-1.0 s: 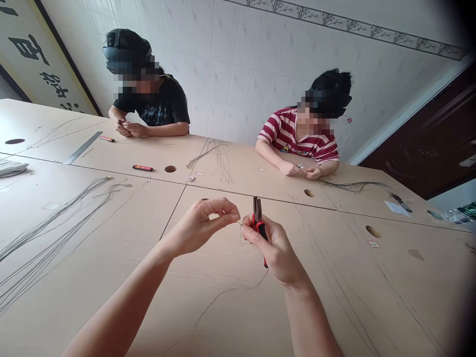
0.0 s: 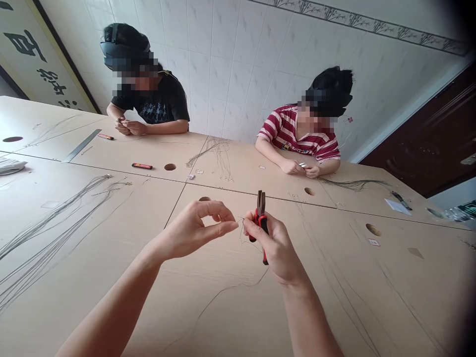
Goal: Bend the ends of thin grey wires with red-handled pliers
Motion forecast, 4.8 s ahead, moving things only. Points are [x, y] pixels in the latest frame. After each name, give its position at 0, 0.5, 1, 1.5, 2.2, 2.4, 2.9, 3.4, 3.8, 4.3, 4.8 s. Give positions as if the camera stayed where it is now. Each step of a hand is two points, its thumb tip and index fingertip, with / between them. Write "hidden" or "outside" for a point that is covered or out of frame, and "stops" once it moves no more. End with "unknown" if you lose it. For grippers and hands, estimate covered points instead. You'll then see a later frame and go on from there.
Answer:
red-handled pliers: [261, 219] [259, 219] [261, 219] [261, 219] [266, 220] [266, 220] [264, 218] [269, 214] [267, 213] [255, 219] [258, 219]
thin grey wire: [231, 287] [231, 289] [235, 290] [235, 291] [235, 292] [236, 291] [236, 291] [236, 288] [236, 289] [234, 288] [242, 286]
left hand: [234, 223]/[231, 231] [236, 219]/[238, 227] [238, 218]/[237, 225] [241, 221]/[240, 230] [238, 216]/[240, 221] [239, 216]/[242, 220] [237, 216]/[246, 220] [241, 219]/[252, 216] [244, 221]/[254, 217] [242, 214]/[250, 216] [239, 216]/[238, 227]
right hand: [245, 220]/[250, 232] [243, 220]/[247, 232] [242, 222]/[249, 234] [244, 220]/[250, 233] [249, 221]/[250, 230] [247, 220]/[244, 224] [247, 220]/[245, 224] [251, 213]/[250, 219] [252, 211]/[251, 219] [242, 219]/[243, 227] [243, 220]/[247, 229]

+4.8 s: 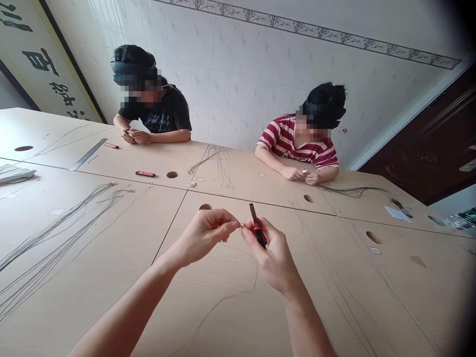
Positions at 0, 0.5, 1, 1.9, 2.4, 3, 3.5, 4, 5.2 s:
red-handled pliers: [257, 226] [257, 227] [258, 228] [256, 229] [254, 228] [255, 228] [258, 228] [254, 228] [274, 220]
thin grey wire: [242, 292] [237, 285] [238, 286] [238, 285] [237, 284] [236, 286] [238, 286] [237, 285] [210, 286]
left hand: [238, 223]/[238, 233] [237, 219]/[234, 232] [236, 226]/[235, 235] [236, 227]/[235, 235] [232, 229]/[232, 235] [232, 229]/[232, 236] [235, 230]/[235, 237] [232, 228]/[231, 235] [182, 256]/[192, 228]
right hand: [243, 227]/[246, 236] [242, 228]/[244, 234] [243, 228]/[245, 235] [242, 229]/[245, 238] [240, 228]/[244, 237] [241, 230]/[246, 241] [241, 229]/[246, 241] [239, 229]/[243, 240] [259, 222]/[263, 232]

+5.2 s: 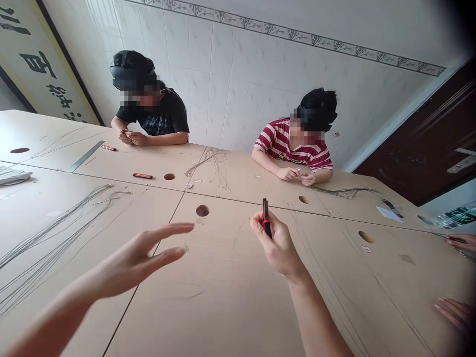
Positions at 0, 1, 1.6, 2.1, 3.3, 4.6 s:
red-handled pliers: [266, 219] [254, 199] [253, 215] [246, 192] hidden [251, 205]
thin grey wire: [205, 283] [233, 212] [196, 208] [182, 241] [184, 242] [208, 240]
left hand: [177, 255]/[187, 228] [234, 192]/[230, 236] [145, 175]/[163, 163] [208, 170]/[223, 175] [158, 166]/[196, 183] [232, 195]/[231, 202]
right hand: [252, 221]/[256, 232] [244, 193]/[244, 203] [244, 208]/[241, 216] [232, 189]/[233, 200] unknown

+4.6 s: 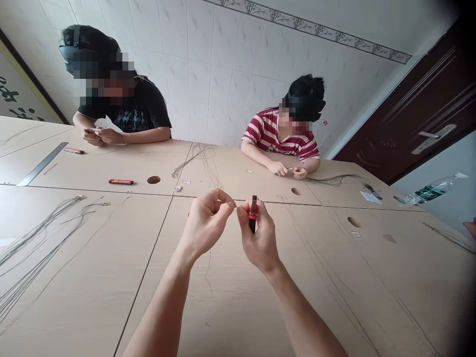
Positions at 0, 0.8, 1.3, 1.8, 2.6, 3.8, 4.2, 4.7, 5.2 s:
red-handled pliers: [253, 214] [249, 217] [252, 214] [253, 216] [257, 218] [258, 213] [255, 210] [245, 215] [241, 208]
right hand: [241, 209]/[243, 216] [242, 213]/[242, 217] [238, 212]/[237, 211] [238, 213]/[239, 218] [247, 214]/[246, 220] [246, 207]/[248, 214] [246, 206]/[246, 212] [244, 220]/[241, 218] [239, 213]/[237, 214]

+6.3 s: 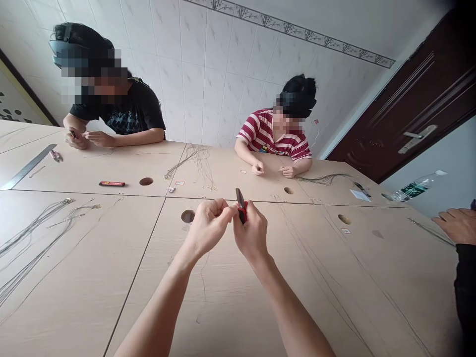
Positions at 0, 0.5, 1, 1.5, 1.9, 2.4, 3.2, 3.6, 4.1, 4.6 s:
red-handled pliers: [242, 206] [239, 215] [236, 216] [230, 221] [228, 226] [233, 222] [227, 224] [225, 226] stops
thin grey wire: [203, 270] [209, 276] [206, 283] [198, 289] [200, 294] [200, 290] [206, 221] [213, 223] stops
left hand: [235, 207]/[224, 221] [234, 214]/[230, 231] [226, 221]/[231, 233] [217, 224]/[222, 233] [212, 230]/[220, 236] [222, 234]/[210, 248] [185, 198]/[185, 217] [192, 200]/[180, 224] stops
right hand: [237, 208]/[238, 217] [233, 216]/[235, 226] [231, 221]/[230, 228] [228, 226]/[226, 232] [227, 231]/[227, 238] [230, 226]/[230, 234] [221, 226]/[223, 236] [218, 229]/[224, 241] stops

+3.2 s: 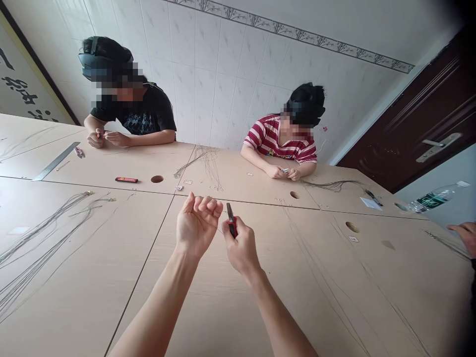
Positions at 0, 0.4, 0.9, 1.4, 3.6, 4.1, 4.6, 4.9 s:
red-handled pliers: [232, 221] [230, 223] [232, 225] [232, 225] [244, 219] [246, 218] [236, 223] [233, 222]
thin grey wire: [212, 216] [219, 219] [220, 219] [219, 220] [143, 268] [142, 274] [188, 307] [187, 306]
right hand: [226, 222]/[227, 233] [223, 225]/[228, 237] [225, 228]/[227, 237] [225, 228]/[230, 238] [239, 222]/[241, 232] [240, 220]/[242, 231] [229, 226]/[234, 237] [226, 227]/[230, 236]

